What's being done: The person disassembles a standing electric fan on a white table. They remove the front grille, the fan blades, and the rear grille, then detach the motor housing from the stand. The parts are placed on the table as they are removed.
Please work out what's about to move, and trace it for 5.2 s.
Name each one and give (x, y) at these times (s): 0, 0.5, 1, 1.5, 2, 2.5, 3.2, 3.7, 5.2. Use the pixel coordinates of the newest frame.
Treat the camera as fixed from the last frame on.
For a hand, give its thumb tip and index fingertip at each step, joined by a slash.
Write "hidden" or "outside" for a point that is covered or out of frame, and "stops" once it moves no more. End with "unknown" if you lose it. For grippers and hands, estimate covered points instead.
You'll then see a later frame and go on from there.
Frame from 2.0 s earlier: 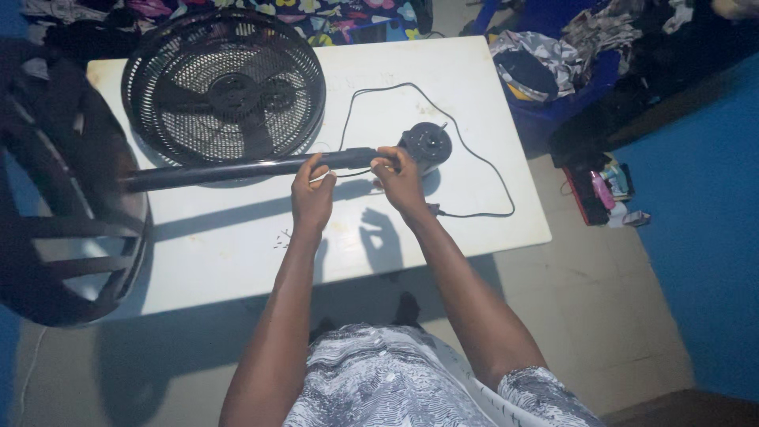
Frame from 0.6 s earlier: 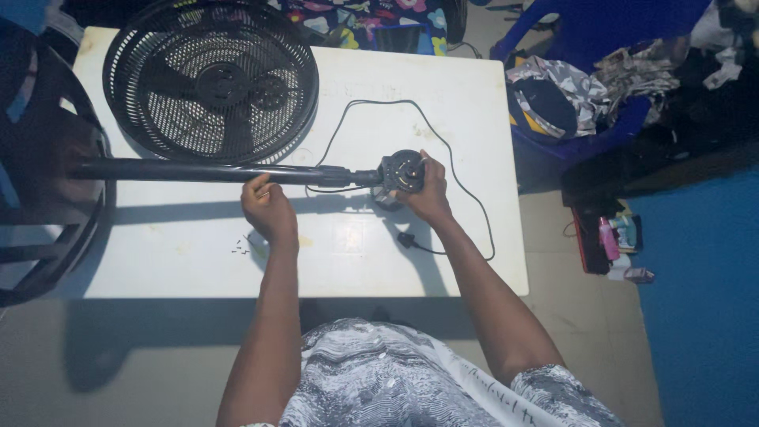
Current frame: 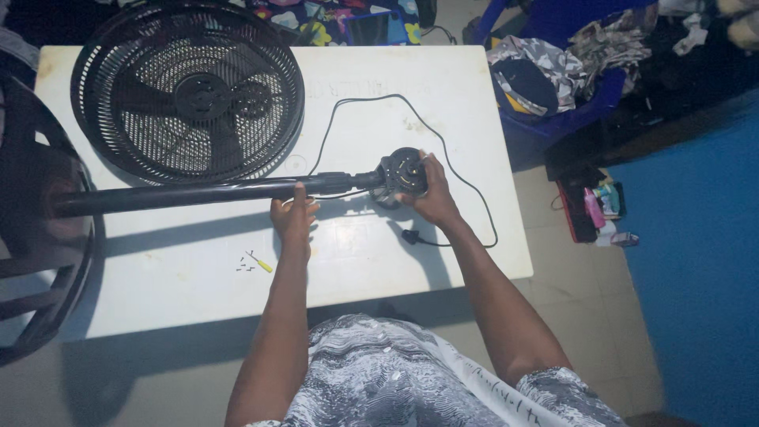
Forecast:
black fan stand with motor and base: (184, 195) (191, 211) stops
black power cord with plug: (410, 236) (409, 231) (448, 189) (499, 121) (481, 79) (406, 90) (335, 138) (319, 164) (303, 246)
left hand: (303, 185)/(293, 194) (343, 195)/(344, 200) (331, 189)/(334, 193) (327, 176)/(330, 177) (309, 179)/(313, 176) (316, 208)/(322, 207) (331, 209)/(326, 201) (301, 186)/(316, 170) (301, 213)/(301, 206)
right hand: (399, 199)/(424, 151) (406, 241)/(414, 225) (435, 192)/(442, 180) (469, 113)/(483, 97) (447, 70)/(462, 52) (391, 96)/(403, 76) (344, 153)/(346, 141) (338, 178)/(332, 164) (340, 207)/(337, 198)

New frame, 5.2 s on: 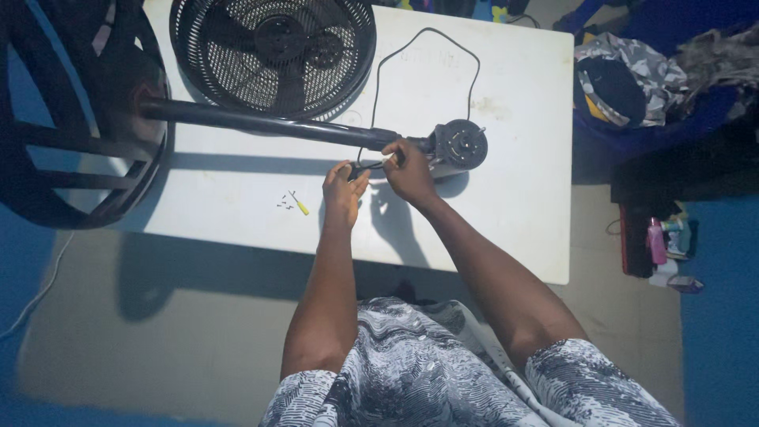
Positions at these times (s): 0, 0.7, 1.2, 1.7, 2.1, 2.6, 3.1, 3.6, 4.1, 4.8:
black power cord with plug: (356, 171) (326, 178) (399, 166) (539, 149) (541, 142) (439, 147) (457, 113) (483, 116) (557, 111) (558, 172)
left hand: (347, 167)/(348, 161) (316, 159)/(323, 172) (356, 176)/(357, 163) (404, 205)/(397, 163) (419, 177)/(416, 183) (427, 191)/(446, 182) (410, 143)/(409, 141) (426, 81)/(428, 88) (403, 125)/(410, 128) (385, 158)/(377, 154)
right hand: (388, 162)/(386, 154) (368, 192)/(372, 165) (376, 158)/(365, 168) (560, 129)/(530, 151) (535, 136)/(522, 167) (434, 161)/(428, 167) (466, 145)/(452, 157) (442, 150)/(446, 130) (514, 119)/(503, 119) (563, 158)/(548, 175)

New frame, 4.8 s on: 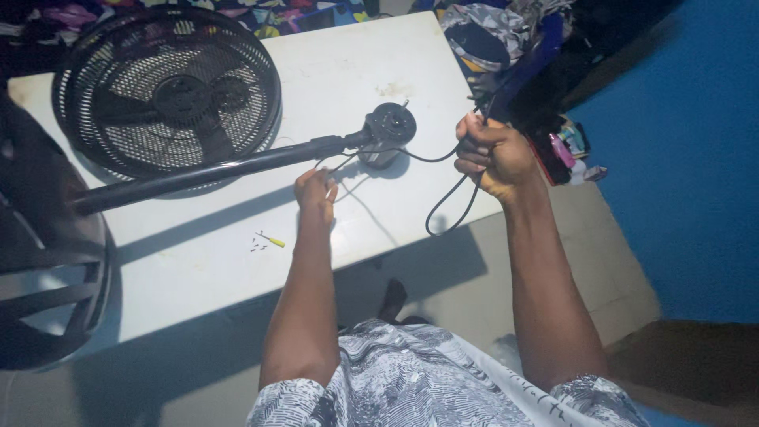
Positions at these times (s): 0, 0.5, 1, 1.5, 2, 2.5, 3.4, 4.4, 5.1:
black power cord with plug: (474, 130) (460, 119) (451, 107) (499, 114) (506, 126) (509, 91) (473, 83) (451, 89) (432, 87)
left hand: (323, 173)/(315, 173) (334, 187)/(334, 176) (360, 205)/(370, 210) (394, 222)/(395, 212) (361, 231)/(375, 178) (374, 236)/(380, 202) (386, 234)/(382, 220) (380, 233)/(372, 220) (394, 223)/(377, 214)
right hand: (470, 115)/(464, 133) (443, 130)/(441, 144) (439, 111)/(427, 125) (515, 91)/(504, 102) (531, 68)/(509, 91) (487, 59)/(500, 55) (473, 86)/(470, 75) (452, 101)/(451, 95) (421, 108)/(420, 105)

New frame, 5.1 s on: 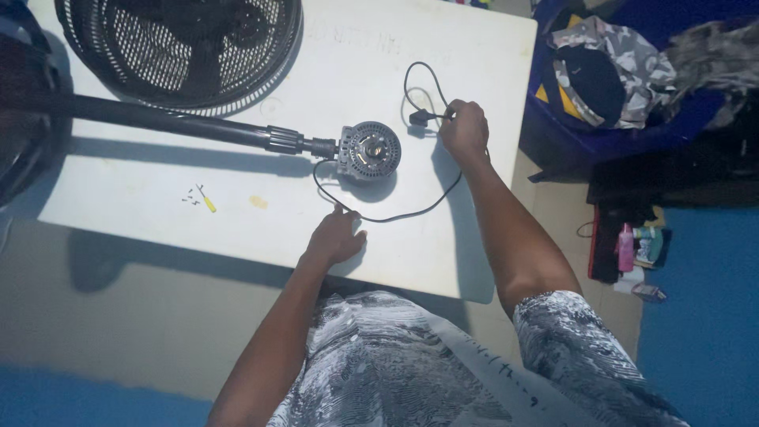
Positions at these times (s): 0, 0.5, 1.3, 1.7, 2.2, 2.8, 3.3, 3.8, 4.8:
black fan stand with motor and base: (166, 122) (166, 122) (166, 122) (166, 122) (166, 122) (166, 122) (165, 154) (165, 162) (206, 170)
black power cord with plug: (439, 116) (457, 100) (435, 122) (371, 161) stops
left hand: (364, 235)/(355, 216) (364, 235)/(357, 219) (354, 237)/(349, 219) (330, 231)/(327, 212) (250, 184)/(243, 167) (166, 167)/(153, 152) (106, 141)/(108, 145) (111, 148)/(116, 150) (158, 160)/(159, 161)
right hand: (448, 121)/(449, 117) (467, 117)/(466, 115) (444, 154)/(459, 142) (419, 192)/(436, 180) (381, 181)/(396, 166) (302, 193)/(305, 189) (306, 165)/(304, 169) (313, 165)/(313, 170) (347, 167)/(345, 168)

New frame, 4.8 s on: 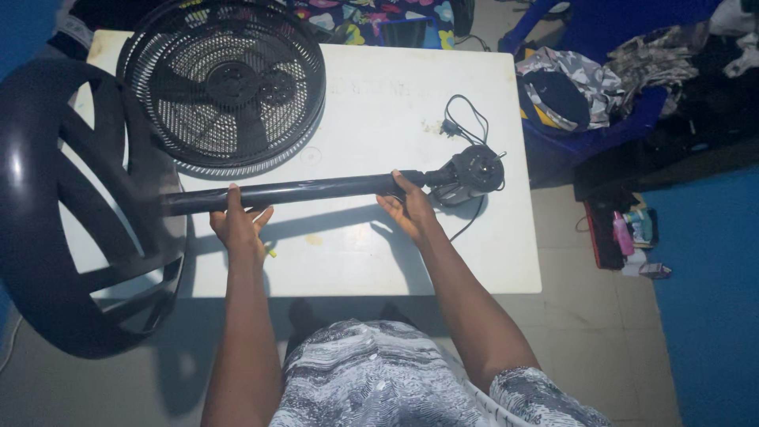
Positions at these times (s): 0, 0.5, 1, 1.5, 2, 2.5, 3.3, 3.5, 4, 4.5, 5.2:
black fan stand with motor and base: (273, 193) (278, 192) (287, 190) (270, 185) (247, 177) (245, 154) (263, 94) (266, 89) (285, 84) (315, 59) (394, 72)
left hand: (234, 188)/(229, 192) (249, 185)/(251, 192) (341, 196)/(341, 206) (337, 168)/(343, 178) (323, 165)/(324, 171) (328, 153)/(306, 150) (321, 111)/(298, 106) (318, 105)/(304, 103) (325, 102)/(325, 102) (337, 95)/(340, 100) (298, 177)/(334, 179)
right hand: (397, 174)/(390, 178) (403, 170)/(391, 185) (403, 176)/(414, 170) (389, 193)/(389, 159) (378, 190)/(375, 163) (371, 184)/(370, 157) (432, 121)/(440, 98) (425, 127)/(424, 124) (366, 163)/(364, 161) (340, 156)/(347, 160) (362, 128)/(366, 143)

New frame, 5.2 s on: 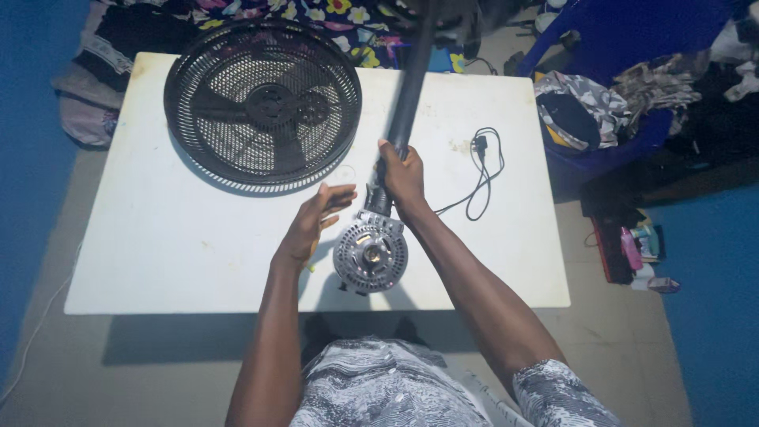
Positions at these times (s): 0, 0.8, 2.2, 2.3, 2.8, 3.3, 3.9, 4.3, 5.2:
black fan stand with motor and base: (410, 89) (455, 119) (418, 165) (417, 167) (411, 174) (403, 166) (430, 183) (451, 178) (451, 178)
left hand: (322, 184)/(353, 189) (276, 180)/(293, 180) (206, 175)/(233, 198) (210, 178)/(234, 200) (221, 204)/(238, 211) (221, 201)/(235, 200) (254, 172)/(236, 156) (332, 172)/(315, 149) (336, 172)/(328, 152)
right hand: (382, 141)/(384, 155) (405, 137)/(395, 156) (345, 178)/(360, 183) (343, 177)/(356, 181) (339, 192)/(347, 194) (335, 188)/(339, 195) (359, 195)/(357, 208) (391, 177)/(390, 186) (407, 158)/(410, 158)

